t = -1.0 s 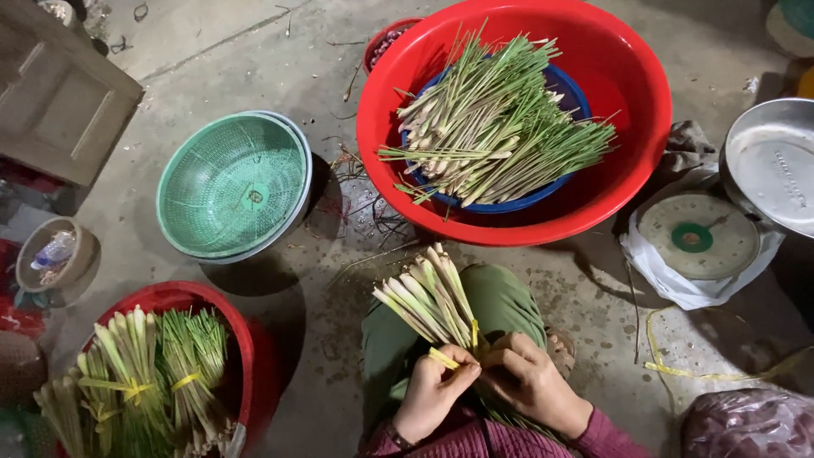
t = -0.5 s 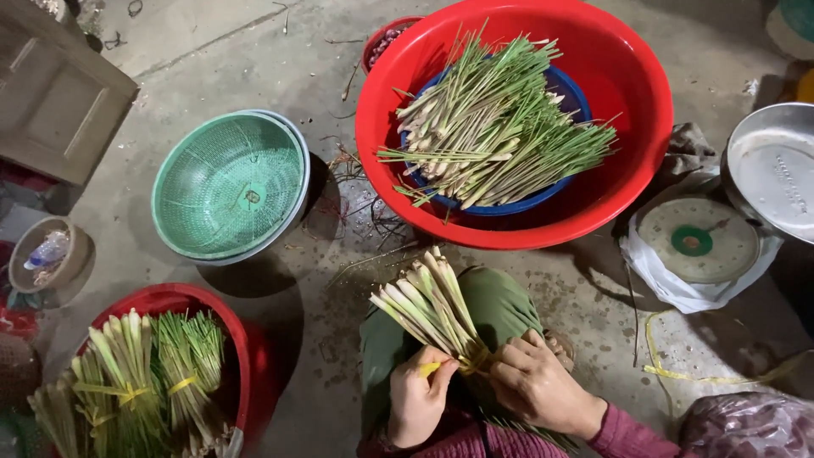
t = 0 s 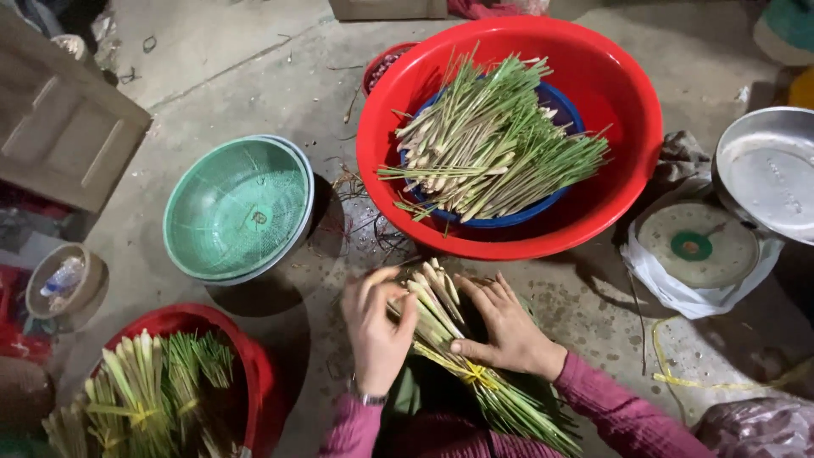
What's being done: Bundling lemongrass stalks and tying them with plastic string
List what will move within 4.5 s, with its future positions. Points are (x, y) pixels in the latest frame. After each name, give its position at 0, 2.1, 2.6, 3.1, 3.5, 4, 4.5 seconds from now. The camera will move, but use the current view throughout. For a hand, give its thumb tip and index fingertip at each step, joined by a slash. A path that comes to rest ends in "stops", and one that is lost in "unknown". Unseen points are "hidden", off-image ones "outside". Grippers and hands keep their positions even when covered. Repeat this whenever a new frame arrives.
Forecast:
lemongrass bundle tied with yellow string: (468, 363) (446, 286) (468, 295) (442, 301) (442, 302) (435, 340) (413, 351)
left hand: (413, 294)/(402, 296) (346, 234)/(347, 215) (497, 309)/(509, 258) (445, 372)/(441, 337) (445, 361)/(427, 333) (423, 350)/(432, 277) (427, 290)/(432, 281)
right hand: (449, 347)/(458, 276) (451, 353)/(457, 314) (448, 316)/(461, 272) (481, 261)/(463, 249) (449, 270)/(486, 233) (430, 302)/(444, 246) (402, 333)/(417, 269)

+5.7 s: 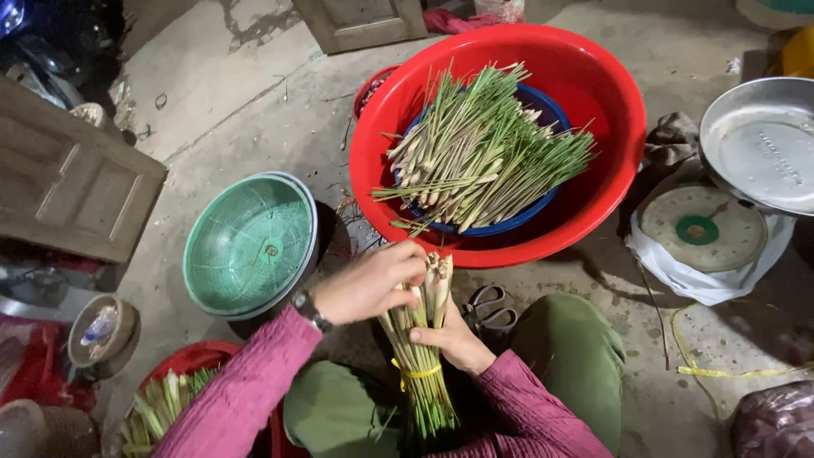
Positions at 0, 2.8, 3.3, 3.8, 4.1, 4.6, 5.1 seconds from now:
lemongrass bundle tied with yellow string: (418, 356) outside (159, 448) (186, 410) stops
left hand: (417, 303)/(420, 284) (175, 453)/(133, 450) (220, 430)/(176, 428) (195, 419)/(195, 414) (226, 337)/(219, 335) (495, 333)/(494, 331) (424, 161)/(426, 163)

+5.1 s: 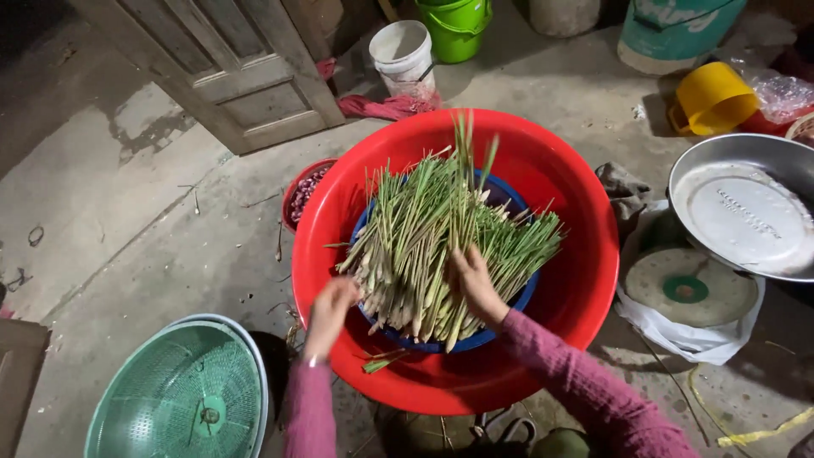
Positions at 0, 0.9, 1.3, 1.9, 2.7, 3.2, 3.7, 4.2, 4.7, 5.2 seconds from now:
untied bunch of lemongrass stalks: hidden (433, 263) (448, 256) (460, 268) (473, 282) (427, 286) outside outside outside outside
left hand: (359, 294)/(363, 293) (403, 311)/(397, 279) (454, 338)/(436, 297) (438, 307)/(420, 288) (435, 324)/(440, 306) (422, 358)/(392, 325) (320, 455)/(308, 451) outside outside outside
right hand: (454, 254)/(451, 247) (418, 284)/(433, 288) (438, 289)/(431, 298) (448, 290)/(435, 294) (493, 278)/(471, 293) (425, 341)/(428, 327) outside/(318, 435) outside outside outside

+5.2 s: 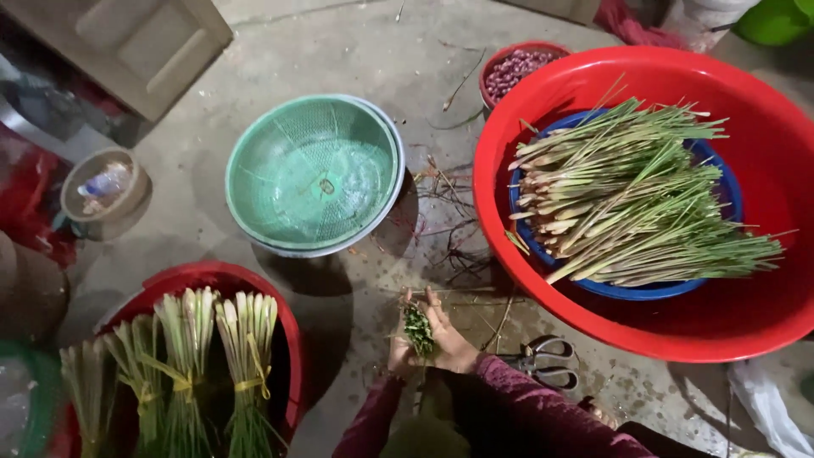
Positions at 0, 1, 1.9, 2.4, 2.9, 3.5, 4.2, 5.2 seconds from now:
untied bunch of lemongrass stalks: (417, 328) (430, 358) (413, 355) (401, 352) (419, 339) (407, 333) (383, 332) (390, 336)
left hand: (423, 331)/(407, 291) (436, 368)/(440, 359) (419, 363)/(416, 351) (408, 351)/(401, 320) (444, 347)/(421, 314) (438, 331)/(398, 328) (362, 316)/(360, 308) (361, 319)/(367, 306)
right hand: (411, 363)/(414, 297) (459, 343)/(454, 344) (512, 314)/(504, 288) (472, 377)/(471, 367) (448, 361)/(453, 342) (442, 358)/(449, 344) (489, 353)/(490, 345) (459, 366)/(458, 360)

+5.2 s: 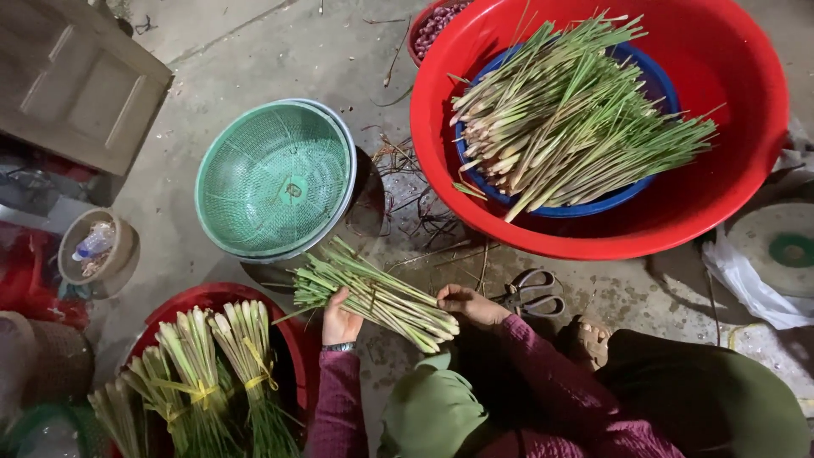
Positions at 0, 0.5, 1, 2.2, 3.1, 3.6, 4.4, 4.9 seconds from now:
untied bunch of lemongrass stalks: (375, 299) (371, 307) (427, 331) (516, 242) (452, 276) (456, 286) (300, 252) (227, 276)
large scissors: (519, 296) (519, 296) (519, 296) (519, 296) (519, 296) (519, 296) (509, 304) (514, 315)
left hand: (343, 290)/(349, 279) (346, 298)/(346, 268) (449, 339)/(448, 334) (476, 313)/(474, 254) (456, 277)/(449, 281) (468, 234)/(415, 211) (336, 260)/(322, 227) (280, 260)/(242, 247)
right hand: (435, 307)/(435, 301) (425, 316)/(425, 310) (440, 257)/(397, 278) (514, 247)/(501, 217) (447, 316)/(449, 279) (441, 272)/(444, 242) (518, 312)/(512, 294) (497, 333)/(503, 319)

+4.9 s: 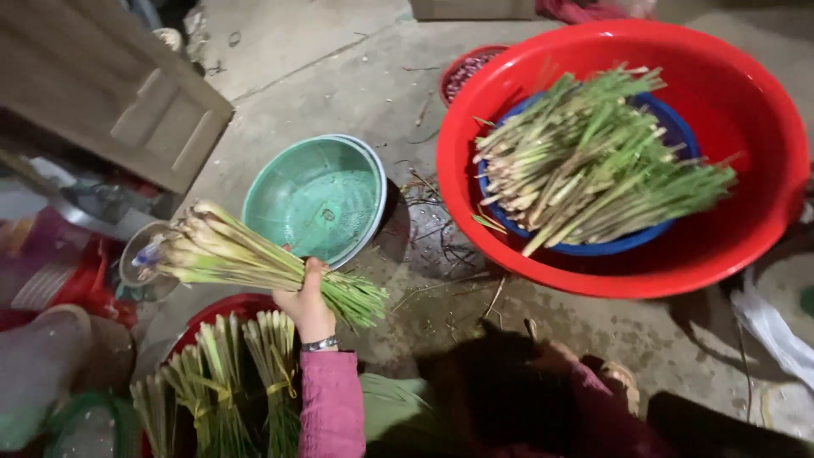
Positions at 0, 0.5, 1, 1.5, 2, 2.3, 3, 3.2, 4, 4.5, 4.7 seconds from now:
untied bunch of lemongrass stalks: (267, 270) (255, 275) (257, 286) (241, 311) (287, 249) (320, 233) (482, 252) (505, 268) (584, 253) (752, 237) (764, 223)
large scissors: (532, 346) (447, 351) (400, 313) (417, 326) (444, 328) (475, 326) hidden hidden hidden hidden hidden
left hand: (313, 261)/(282, 247) (313, 262)/(275, 258) (323, 267)/(284, 259) (301, 296)/(267, 274) (323, 246)/(291, 242) (343, 243)/(320, 230) (473, 294)/(460, 280) (503, 309)/(461, 240) (570, 326)/(539, 259) (664, 308)/(646, 270) (675, 291)/(691, 280)
right hand: (513, 363)/(521, 351) (467, 366)/(449, 349) (402, 326)/(406, 328) (418, 334)/(421, 339) (446, 344)/(456, 315) (486, 327)/(488, 317) (493, 253)/(493, 225) (508, 250)/(504, 239) (605, 224)/(602, 213) (803, 220)/outside outside

